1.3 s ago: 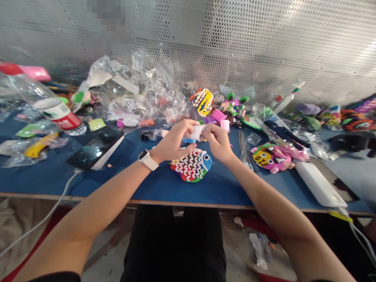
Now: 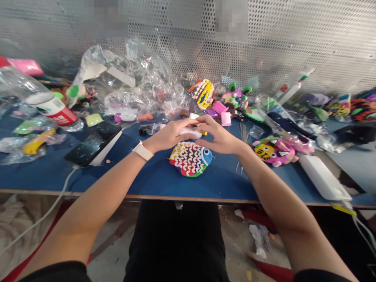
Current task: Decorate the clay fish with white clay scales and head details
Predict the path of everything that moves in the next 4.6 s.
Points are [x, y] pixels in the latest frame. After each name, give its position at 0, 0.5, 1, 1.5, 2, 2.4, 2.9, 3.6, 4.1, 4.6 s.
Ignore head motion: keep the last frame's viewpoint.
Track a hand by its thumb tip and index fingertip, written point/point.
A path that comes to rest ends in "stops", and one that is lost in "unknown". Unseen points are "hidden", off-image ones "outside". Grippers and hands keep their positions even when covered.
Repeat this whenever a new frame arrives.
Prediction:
white clay in clear plastic wrapper: [190, 133] [191, 123] [190, 129] [194, 132] [180, 121] [183, 126] [187, 131] [177, 120] [184, 122] [181, 123]
small piece of white clay: hidden hidden hidden hidden hidden hidden hidden [212, 130] [203, 126] [211, 120]
left hand: [197, 137]/[200, 123] [192, 131]/[196, 115] [189, 132]/[192, 123] [196, 138]/[198, 130] [184, 126]/[179, 117] [193, 130]/[185, 127] [195, 137]/[192, 129] [180, 122]/[175, 107] [184, 124]/[190, 115] [196, 131]/[199, 127]
right hand: [195, 142]/[192, 136] [201, 125]/[206, 122] [194, 133]/[189, 127] [193, 131]/[194, 133] [237, 97]/[232, 107] [192, 135]/[189, 126] [191, 136]/[186, 130] [198, 125]/[209, 136] [201, 130]/[193, 121] [194, 129]/[187, 122]

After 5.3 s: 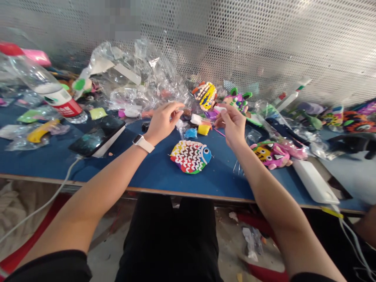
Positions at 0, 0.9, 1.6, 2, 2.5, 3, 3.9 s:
white clay in clear plastic wrapper: [179, 123] [182, 125] [179, 125] [178, 113] [190, 127] stops
small piece of white clay: [223, 112] [209, 124] [213, 126] hidden hidden hidden hidden
left hand: [182, 111]/[184, 109] [195, 122]/[193, 122] [173, 127]/[184, 117] [185, 119]/[179, 111] [200, 135]/[191, 125] stops
right hand: [223, 107]/[219, 107] [212, 114]/[209, 125] [207, 116]/[202, 124] [207, 122]/[203, 125] [207, 124]/[196, 126] [197, 128]/[193, 127] [194, 135]/[200, 128]

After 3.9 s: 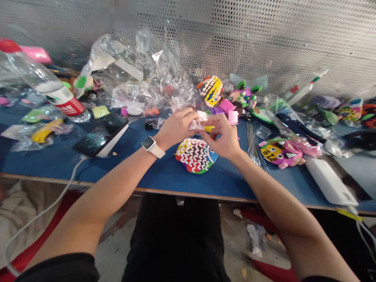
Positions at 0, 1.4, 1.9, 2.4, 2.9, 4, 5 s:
white clay in clear plastic wrapper: [196, 125] [187, 127] [181, 121] stops
small piece of white clay: hidden hidden [204, 124] [205, 122] [206, 124] [207, 128] [201, 133]
left hand: [207, 132]/[197, 122] [189, 113]/[196, 112] [206, 122]/[211, 112] [211, 128]/[205, 118] [211, 129]/[205, 128] [213, 132]/[206, 134] [120, 143]/[100, 119]
right hand: [200, 133]/[206, 126] [202, 128]/[199, 121] [206, 124]/[202, 123] [204, 128]/[200, 124] [206, 126]/[202, 122] [205, 131]/[201, 127] [201, 135]/[198, 133]

